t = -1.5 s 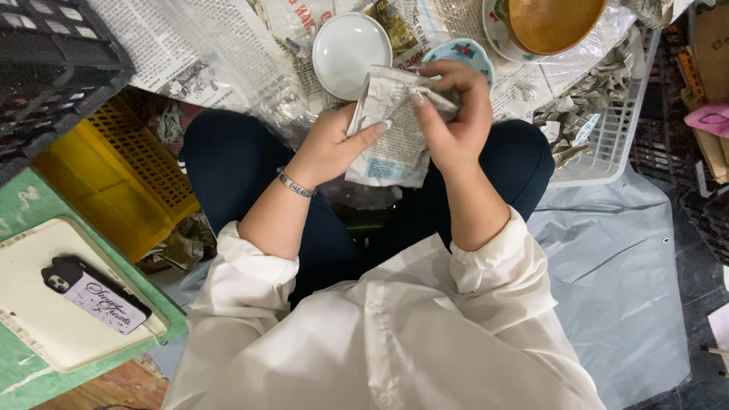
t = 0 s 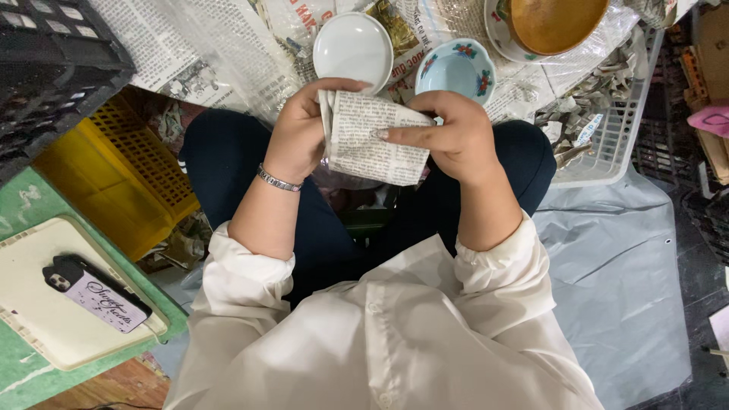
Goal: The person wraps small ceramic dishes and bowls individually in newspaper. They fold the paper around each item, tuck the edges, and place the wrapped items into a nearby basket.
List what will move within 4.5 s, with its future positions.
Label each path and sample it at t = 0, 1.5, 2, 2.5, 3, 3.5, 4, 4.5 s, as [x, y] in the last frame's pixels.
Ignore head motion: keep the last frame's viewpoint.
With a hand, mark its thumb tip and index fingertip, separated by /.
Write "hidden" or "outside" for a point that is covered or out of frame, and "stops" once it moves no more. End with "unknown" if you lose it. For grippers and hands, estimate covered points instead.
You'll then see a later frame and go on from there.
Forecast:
small folded newspaper: [376, 139] [274, 41] [301, 43] [335, 65] [357, 5] stops
small white dish: [352, 55] [358, 54] [370, 43] [378, 46] [353, 59] [357, 54] stops
large colour-printed newspaper sheet: [661, 9] [661, 9] [661, 9] [661, 9] [661, 9] [661, 9] [661, 9] outside
left hand: [347, 110]/[359, 87] [266, 60]/[260, 49] [286, 58]/[298, 47] [338, 82]/[319, 70] [323, 66]/[297, 33] [338, 71]/[286, 29] [353, 77]/[338, 49] [352, 79]/[344, 54]
right hand: [407, 135]/[388, 134] [355, 116]/[359, 62] [382, 87]/[372, 63] [390, 89]/[380, 72] [361, 119]/[352, 81] [402, 97]/[409, 60] [701, 7]/outside [669, 0]/outside

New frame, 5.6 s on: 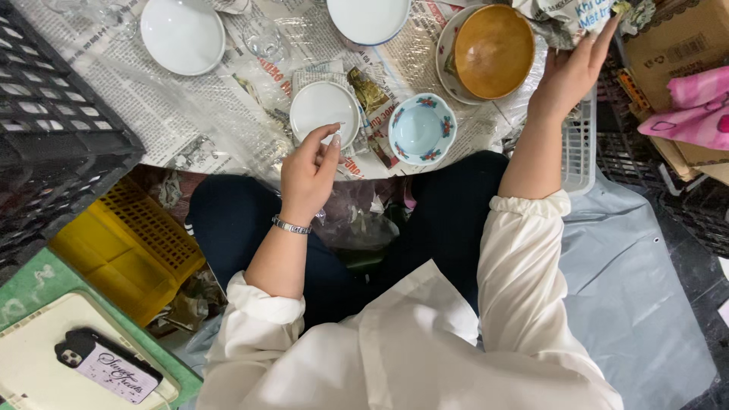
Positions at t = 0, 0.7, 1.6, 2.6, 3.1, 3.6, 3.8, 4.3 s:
large colour-printed newspaper sheet: [569, 17] [569, 22] [337, 135] [349, 135] [346, 138] [372, 131] [383, 134] [404, 153]
left hand: [339, 143]/[339, 128] [338, 143]/[340, 128] [311, 162]/[308, 135] [253, 160]/[297, 127] [286, 165]/[288, 132] [315, 172]/[315, 132] [305, 181]/[315, 133] [320, 195]/[326, 140]
right hand: [590, 41]/[615, 20] [588, 44]/[574, 31] [376, 170]/[410, 108] [454, 110]/[447, 100] [348, 212]/[359, 197] [389, 138]/[424, 96] [392, 140]/[428, 104] [393, 143]/[409, 112]

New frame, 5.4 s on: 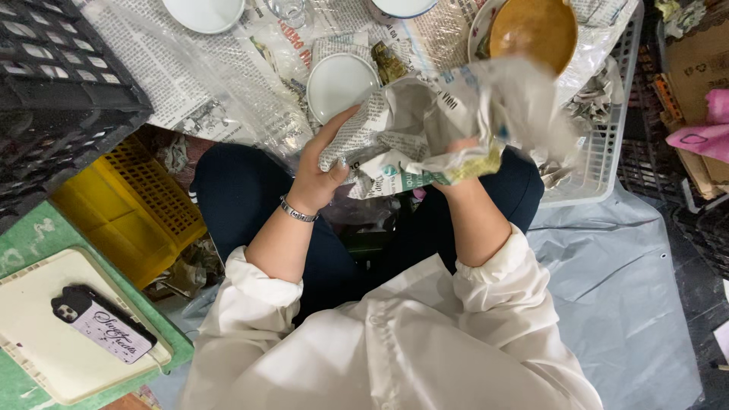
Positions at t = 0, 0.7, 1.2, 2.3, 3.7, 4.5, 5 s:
large colour-printed newspaper sheet: [439, 125] [440, 126] [434, 127] [397, 87] [220, 27] [267, 35] [322, 175]
olive green bowl: hidden hidden hidden [444, 107] outside outside hidden
left hand: [347, 163]/[357, 109] [345, 164]/[356, 107] [335, 170]/[350, 109] [335, 147]/[347, 135] [295, 127]/[284, 120] [294, 125]/[290, 109] [313, 262]/[314, 247]
right hand: [423, 130]/[428, 108] [432, 127]/[429, 111] [465, 117]/[456, 104] [449, 100]/[442, 96] outside [496, 33]/outside [372, 235]/[354, 223]

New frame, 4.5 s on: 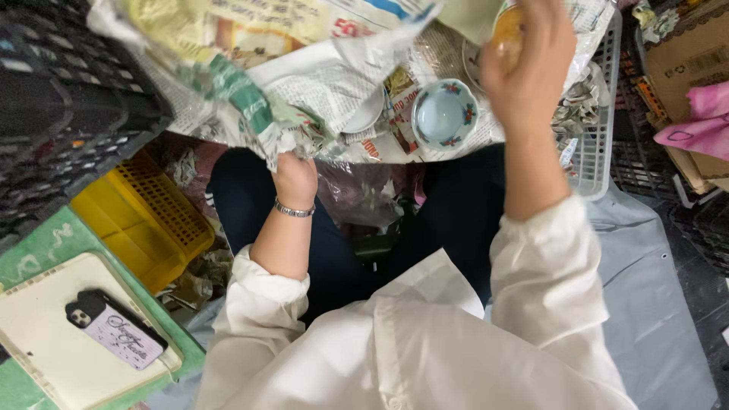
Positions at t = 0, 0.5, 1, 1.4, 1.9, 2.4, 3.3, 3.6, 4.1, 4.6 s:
large colour-printed newspaper sheet: [279, 63] [332, 188] [387, 265] [497, 315] [498, 331] [480, 347] [465, 305] [446, 309] [481, 317] [475, 312]
left hand: [303, 144]/[299, 129] [324, 274]/[324, 259] [349, 321]/[358, 304] [416, 325]/[434, 310] [362, 303]/[376, 285] [397, 377]/[404, 351] outside [421, 393]/[444, 327] [432, 343]/[426, 343] [403, 349]/[408, 342]
right hand: [489, 55]/[513, 15] [380, 246]/[363, 234] [434, 339]/[451, 299] [506, 383]/[501, 370] [461, 376]/[464, 352] [468, 330]/[457, 311] [467, 295]/[452, 292] [470, 305]/[460, 297] [504, 335]/[512, 319] [519, 323]/[523, 298]

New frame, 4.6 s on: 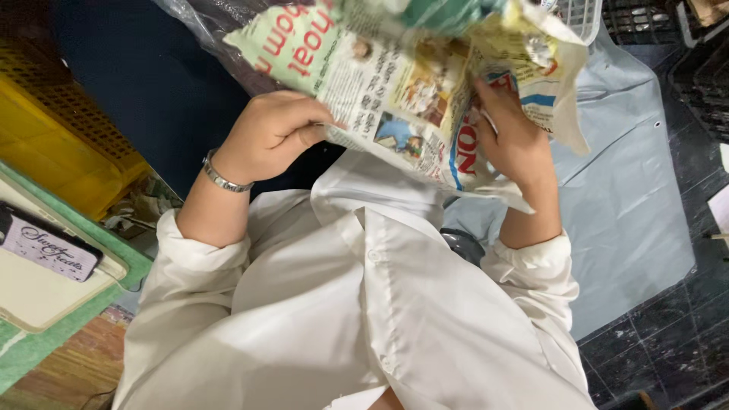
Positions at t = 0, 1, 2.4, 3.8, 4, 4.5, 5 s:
large colour-printed newspaper sheet: [421, 91] [400, 123] [425, 127] [429, 78] [428, 86] [411, 94] [445, 114]
left hand: [332, 131]/[337, 123] [329, 121]/[324, 100] [413, 160]/[412, 155] [344, 142]/[349, 86] [350, 124]/[347, 119] [236, 48]/[247, 18] [461, 162]/[480, 93]
right hand: [483, 120]/[482, 79] [490, 180]/[485, 165] [502, 148]/[499, 142] [517, 103]/[514, 111] [525, 96]/[528, 92] [516, 86]/[525, 92] [521, 113]/[528, 89]

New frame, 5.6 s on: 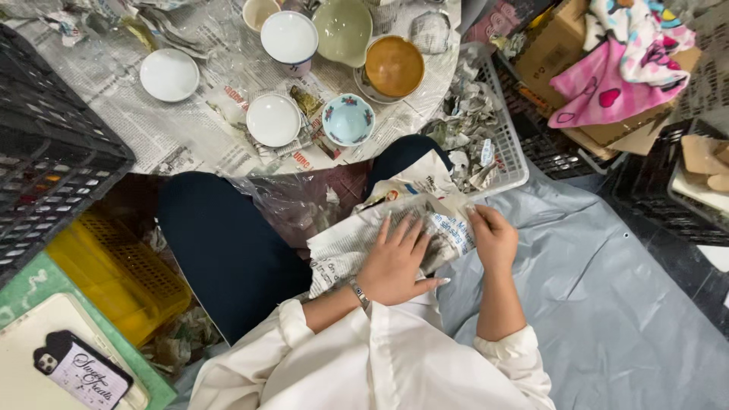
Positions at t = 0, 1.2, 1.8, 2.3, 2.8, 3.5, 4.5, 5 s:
large colour-printed newspaper sheet: [393, 228] [378, 223] [386, 206] [382, 207] [366, 207] [364, 206] [379, 203] [384, 201]
left hand: [435, 282]/[421, 234] [403, 272]/[405, 229] [354, 263]/[346, 223] [329, 237]/[318, 223] [303, 239]/[290, 243] [283, 232]/[280, 238] [348, 273]/[322, 236] [416, 236]/[402, 185]
right hand: [473, 216]/[476, 211] [424, 202]/[432, 171] [420, 205]/[435, 177] [431, 199]/[453, 176] [405, 208]/[414, 175] [403, 209]/[415, 176] [402, 208]/[418, 172] [454, 194]/[456, 182]

